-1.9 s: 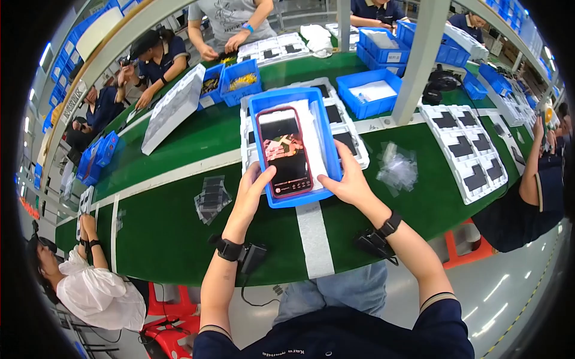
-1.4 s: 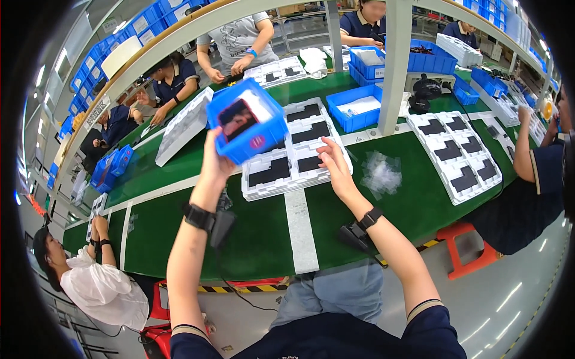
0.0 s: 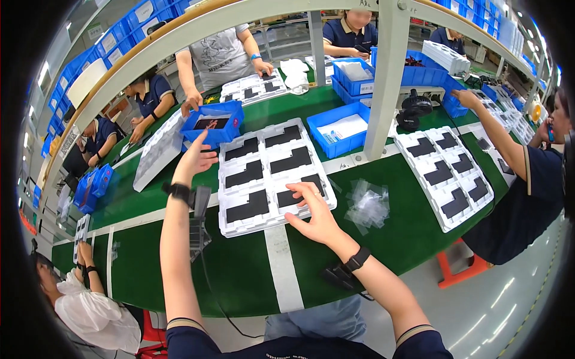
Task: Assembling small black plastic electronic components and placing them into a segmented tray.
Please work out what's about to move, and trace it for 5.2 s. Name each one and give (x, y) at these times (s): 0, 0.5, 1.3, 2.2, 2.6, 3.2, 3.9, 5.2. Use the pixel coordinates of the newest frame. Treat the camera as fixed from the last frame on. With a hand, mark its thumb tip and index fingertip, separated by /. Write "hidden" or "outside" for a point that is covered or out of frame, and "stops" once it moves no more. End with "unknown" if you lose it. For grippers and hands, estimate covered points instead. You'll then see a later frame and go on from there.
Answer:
blue plastic bin with a phone: (213, 125) (233, 85) stops
clear sheet of black adhesive strips: (197, 234) (197, 234) (200, 236) (202, 238) (202, 226) (263, 240) (269, 244) (273, 241)
left hand: (203, 127)/(209, 147) (203, 254)/(195, 240) (199, 246)/(194, 235) (203, 244)/(200, 228) (213, 227)/(210, 210) (275, 250)/(274, 230) (270, 239)/(272, 232) (274, 240)/(271, 236)
right hand: (287, 218)/(288, 188) (296, 204)/(295, 182) (300, 202)/(297, 186) (303, 201)/(299, 188) (303, 200)/(298, 191) (288, 222)/(285, 227) (282, 232)/(281, 227) (285, 233)/(291, 233)

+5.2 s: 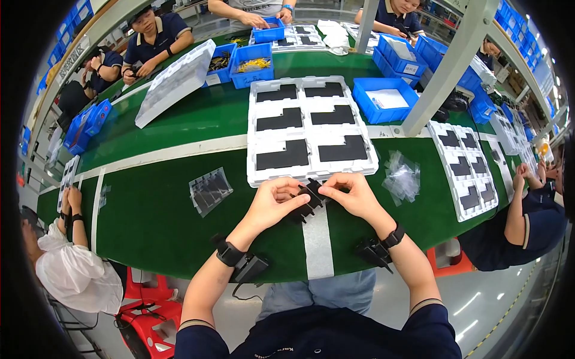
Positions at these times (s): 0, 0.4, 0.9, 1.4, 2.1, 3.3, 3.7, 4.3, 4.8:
clear sheet of black adhesive strips: (308, 199) (308, 203) (316, 197) (319, 190) (320, 194) (308, 208) (309, 210) (309, 210) (307, 215)
clear sheet of black adhesive strips: hidden (301, 218) (314, 209) (236, 149) (222, 163) stops
left hand: (305, 198)/(301, 193) (299, 185)/(305, 188) (298, 182)/(300, 188) (214, 150)/(221, 152) (311, 208)/(312, 188) (305, 209)/(305, 188) (300, 208)/(305, 192) (301, 209)/(304, 190) (297, 214)/(303, 196)
right hand: (320, 192)/(323, 193) (320, 194)/(320, 190) (329, 182)/(324, 175) (333, 177)/(328, 173) (326, 187)/(327, 174) (383, 151)/(384, 133) (383, 149)/(383, 140) (398, 188)/(411, 158) (359, 147)/(358, 135)

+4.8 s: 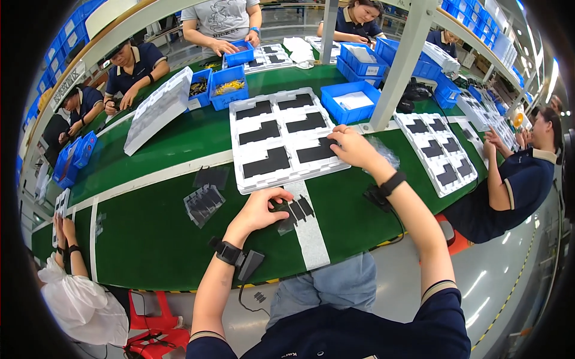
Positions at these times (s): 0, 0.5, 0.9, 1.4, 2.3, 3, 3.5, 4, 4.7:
black L-shaped flat component: (316, 152) (321, 151) (274, 187) (282, 190) (284, 191) (284, 192) (283, 191) (284, 191) (278, 185)
left hand: (286, 216)/(289, 198) (287, 198)/(286, 191) (280, 186)/(274, 173) (277, 188)/(275, 180) (277, 183)/(273, 181) (278, 184)/(275, 181) (277, 186)/(275, 180) (276, 184)/(275, 180) (267, 179)/(260, 167)
right hand: (333, 148)/(331, 138) (333, 142)/(333, 129) (288, 183)/(284, 169) (293, 184)/(293, 176) (289, 184)/(291, 181) (289, 185)/(290, 181) (290, 184)/(289, 178) (292, 183)/(292, 179) (299, 180)/(297, 158)

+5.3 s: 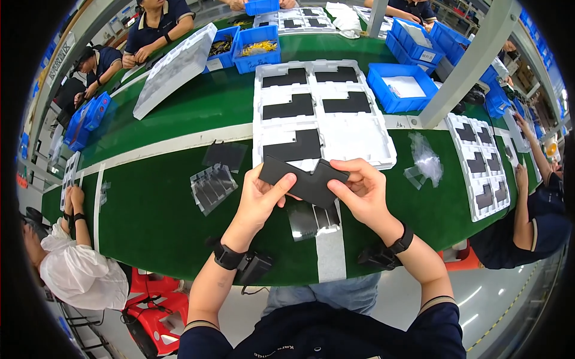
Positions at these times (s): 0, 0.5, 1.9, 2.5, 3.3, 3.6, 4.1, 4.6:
clear sheet of black adhesive strips: (314, 219) (314, 219) (321, 222) (326, 227) (325, 228) (325, 228) (335, 208) (312, 158)
black L-shaped flat component: (305, 183) (318, 199) (367, 204) (357, 208) (357, 207) (357, 207) (363, 200) (318, 197)
left hand: (295, 175)/(294, 172) (302, 187)/(304, 184) (318, 232)/(325, 212) (321, 242)/(327, 219) (323, 242)/(328, 219) (323, 242)/(327, 219) (334, 239)/(329, 243) (307, 189)/(307, 181)
right hand: (331, 186)/(330, 164) (365, 200)/(343, 180) (367, 235)/(360, 218) (354, 242)/(348, 232) (355, 244)/(347, 233) (354, 243)/(348, 234) (349, 229)/(359, 220) (328, 189)/(328, 157)

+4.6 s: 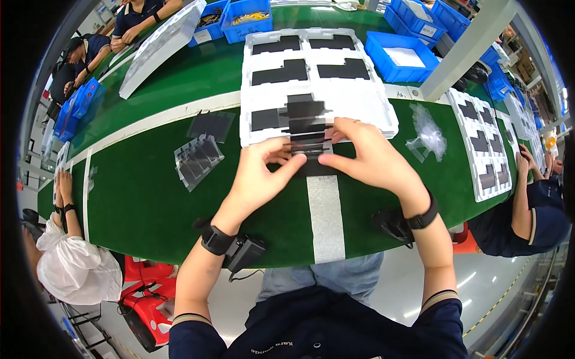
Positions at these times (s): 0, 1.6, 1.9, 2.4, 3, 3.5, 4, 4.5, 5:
clear sheet of black adhesive strips: (306, 124) (305, 126) (306, 121) (311, 122) (311, 121) (318, 110) (357, 107) stops
black L-shaped flat component: (313, 168) (318, 172) (316, 173) (311, 168) (310, 172) (317, 159) (314, 155) (318, 164) (319, 164)
right hand: (325, 159)/(324, 123) (323, 154)/(316, 150) (319, 154)/(322, 154) (312, 167)/(328, 166) (311, 173)/(325, 172) (334, 127)/(328, 139) (330, 136)/(320, 138) (327, 152)/(332, 157) (322, 154)/(319, 131)

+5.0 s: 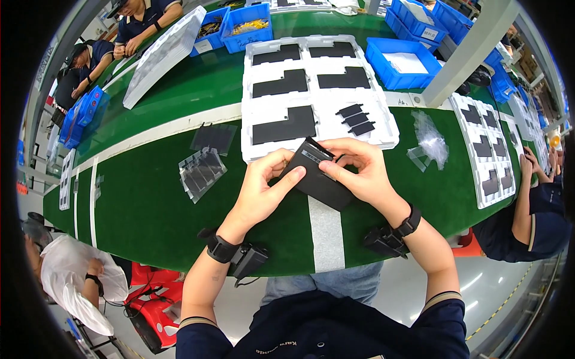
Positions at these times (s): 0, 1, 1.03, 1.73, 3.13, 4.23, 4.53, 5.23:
clear sheet of black adhesive strips: (356, 120) (356, 120) (356, 120) (356, 120) (356, 120) (305, 175) (302, 183) (302, 183)
black L-shaped flat component: (318, 177) (316, 186) (315, 186) (290, 197) (299, 155) (290, 121) (319, 134) (359, 127)
left hand: (304, 170)/(305, 165) (307, 175)/(311, 166) (307, 175)/(309, 166) (292, 175)/(290, 182) (290, 156)/(296, 155) (251, 131)/(260, 132) (283, 144)/(289, 142) (295, 147)/(302, 148)
right hand: (322, 166)/(318, 144) (323, 154)/(318, 156) (320, 156)/(316, 159) (314, 198)/(308, 183) (326, 158)/(334, 140) (323, 153)/(321, 142) (339, 136)/(340, 127) (349, 162)/(357, 128)

